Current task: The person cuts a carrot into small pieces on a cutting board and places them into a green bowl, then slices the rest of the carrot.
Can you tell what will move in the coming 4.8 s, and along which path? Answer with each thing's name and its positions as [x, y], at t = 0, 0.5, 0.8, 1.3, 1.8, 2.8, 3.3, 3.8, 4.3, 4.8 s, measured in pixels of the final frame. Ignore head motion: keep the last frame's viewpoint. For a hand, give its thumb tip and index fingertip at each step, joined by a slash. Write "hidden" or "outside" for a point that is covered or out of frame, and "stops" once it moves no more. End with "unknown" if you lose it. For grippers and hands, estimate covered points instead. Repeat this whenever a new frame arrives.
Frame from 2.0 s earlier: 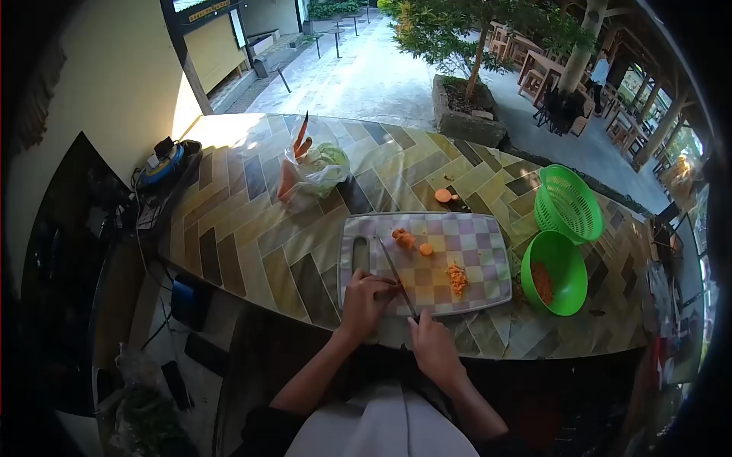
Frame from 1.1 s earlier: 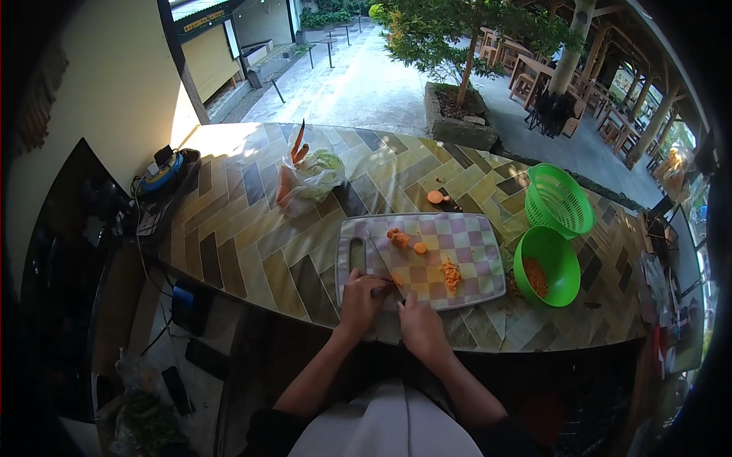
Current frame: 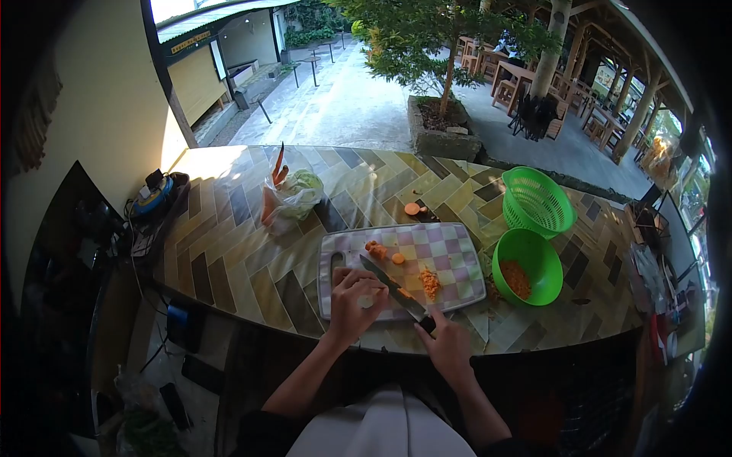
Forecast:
kitchen knife with black handle: [401, 297] [426, 320] [442, 324] [464, 299] [405, 329] [391, 311] [383, 299] stops
round carrot slice: [398, 258] [398, 258] [398, 258] [378, 264] [353, 271] [370, 292] stops
left hand: [390, 298]/[384, 284] [404, 292]/[392, 254] [395, 282]/[386, 255] [398, 264]/[395, 263] [357, 278]/[359, 265] [369, 300]/[372, 292] stops
right hand: [416, 327]/[431, 319] [442, 345]/[456, 337] [463, 356]/[480, 346] [479, 340]/[494, 337] [428, 352]/[437, 355] [401, 340]/[412, 342] [391, 324]/[402, 327] stops

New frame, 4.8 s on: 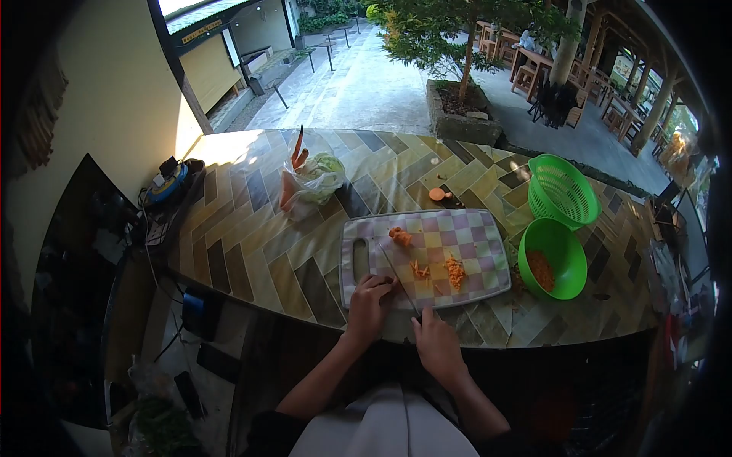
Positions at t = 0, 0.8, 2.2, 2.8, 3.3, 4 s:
kitchen knife with black handle: [405, 292] [401, 286] [397, 281] stops
right hand: [413, 320]/[424, 320] [408, 312]/[420, 313] [405, 310]/[417, 312] [399, 306]/[411, 303] [404, 313]/[417, 311] [404, 311]/[416, 307]

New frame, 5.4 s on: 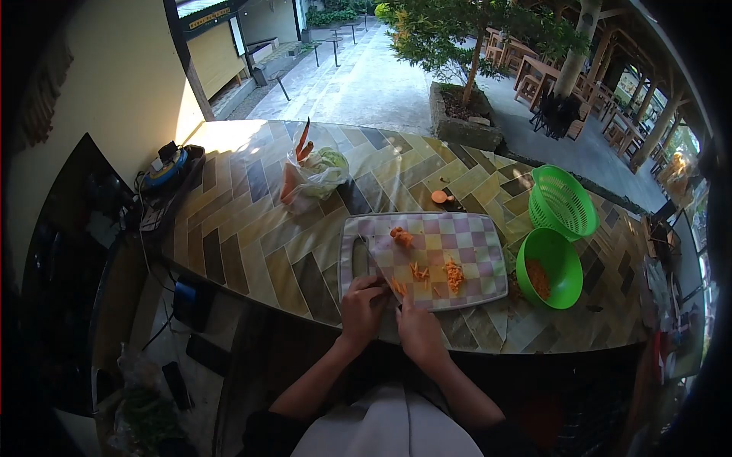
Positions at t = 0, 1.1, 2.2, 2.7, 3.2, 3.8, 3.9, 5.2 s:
kitchen knife with black handle: [388, 286] [432, 320] [445, 305] [447, 317] [443, 323] [439, 312] [454, 297] [438, 310]
round carrot slice: [395, 287] [428, 304] [415, 299] [415, 299] [415, 299] [415, 299] [415, 299] [408, 292]
left hand: [389, 295]/[388, 286] [431, 308]/[435, 302] [398, 291]/[402, 286] [426, 288]/[433, 282] [432, 300]/[438, 292] [420, 267]/[426, 259] [404, 259]/[409, 251] [393, 294]/[398, 285]
right hand: [395, 311]/[407, 306] [442, 344]/[455, 331] [459, 338]/[475, 331] [455, 343]/[470, 334] [456, 346]/[466, 338] [457, 345]/[469, 336] [460, 339]/[469, 335] [450, 346]/[458, 345]

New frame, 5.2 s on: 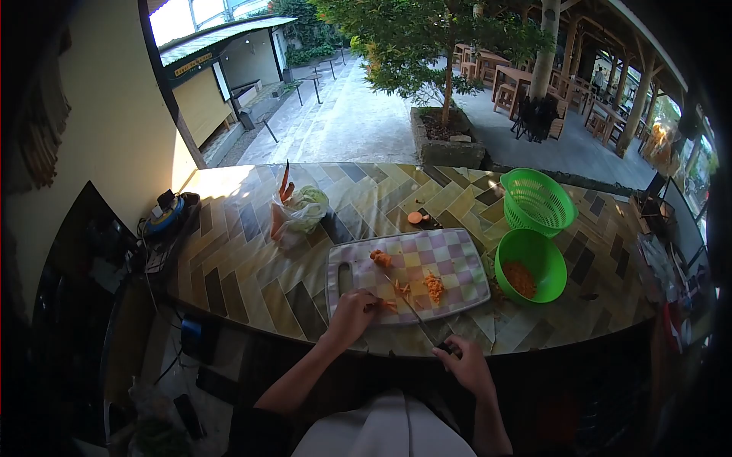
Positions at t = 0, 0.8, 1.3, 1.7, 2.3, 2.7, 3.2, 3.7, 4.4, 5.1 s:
kitchen knife with black handle: [420, 320] [419, 324] [419, 325] [419, 328] [420, 330] [421, 330] [424, 330] [427, 329] [432, 328] [422, 326]
left hand: [377, 310]/[381, 301] [368, 312]/[372, 303] [375, 310]/[379, 299] [370, 312]/[369, 307] [382, 312]/[377, 306] [377, 310]/[378, 304] [391, 311]/[391, 312] [390, 308]/[392, 308] [391, 313]/[395, 309] [374, 313]/[385, 298]
right hand: [435, 351]/[444, 350] [435, 358]/[444, 357] [437, 358]/[446, 358] [436, 363]/[448, 360] [437, 364]/[449, 361] [438, 364]/[450, 360] [442, 366]/[453, 363] [443, 364]/[455, 360] [447, 362]/[455, 360] [441, 360]/[450, 361]

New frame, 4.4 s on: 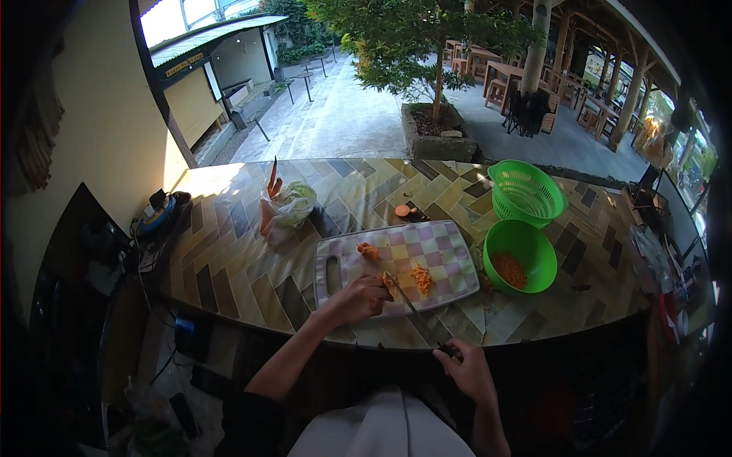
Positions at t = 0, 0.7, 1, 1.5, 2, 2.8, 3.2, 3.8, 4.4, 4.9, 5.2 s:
kitchen knife with black handle: [420, 320] [410, 318] [410, 317] [407, 321] [397, 320] [393, 315] [393, 315] [392, 313] [390, 309] [385, 312] [384, 313]
round carrot slice: [384, 297] [368, 299] stops
left hand: [379, 305]/[383, 301] [362, 305]/[373, 291] [363, 306]/[370, 297] [367, 303]/[371, 292] [358, 304]/[364, 290] stops
right hand: [436, 353]/[444, 352] [430, 352]/[439, 352] [430, 353]/[439, 353] [424, 352]/[437, 350] [411, 351]/[423, 352] [406, 344]/[417, 344] [407, 345]/[417, 346] [407, 343]/[418, 345] [400, 334]/[412, 338] [397, 340]/[407, 345] [398, 342]/[410, 344]

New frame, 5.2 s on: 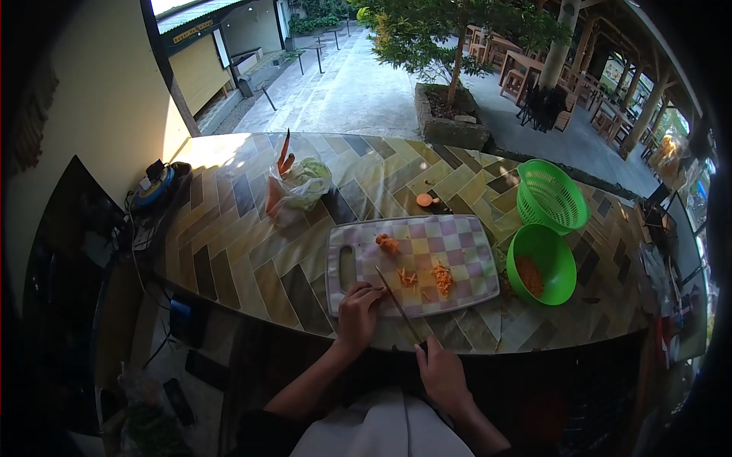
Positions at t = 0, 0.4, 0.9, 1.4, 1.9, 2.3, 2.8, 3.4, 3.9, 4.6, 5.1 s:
kitchen knife with black handle: [403, 314] [400, 307] [398, 305] [396, 293] [394, 301] [393, 302] [389, 295] [386, 291] [385, 297] [397, 296] [412, 315]
left hand: [378, 299]/[382, 290] [377, 298]/[382, 289] [376, 297]/[380, 288] [379, 300]/[382, 291] [378, 296]/[379, 291] [375, 298]/[378, 291] [374, 297]/[377, 291] [374, 298]/[377, 291] [373, 297]/[373, 290] [379, 295]/[374, 286] [395, 287]/[378, 262]
right hand: [416, 347]/[427, 349] [407, 331]/[419, 333] [409, 336]/[422, 339] [407, 323]/[418, 328] [407, 334]/[418, 338] [405, 331]/[417, 333] [403, 326]/[414, 328] [397, 316]/[408, 319] [396, 327]/[407, 329] [412, 332]/[425, 326] [434, 351]/[446, 341]

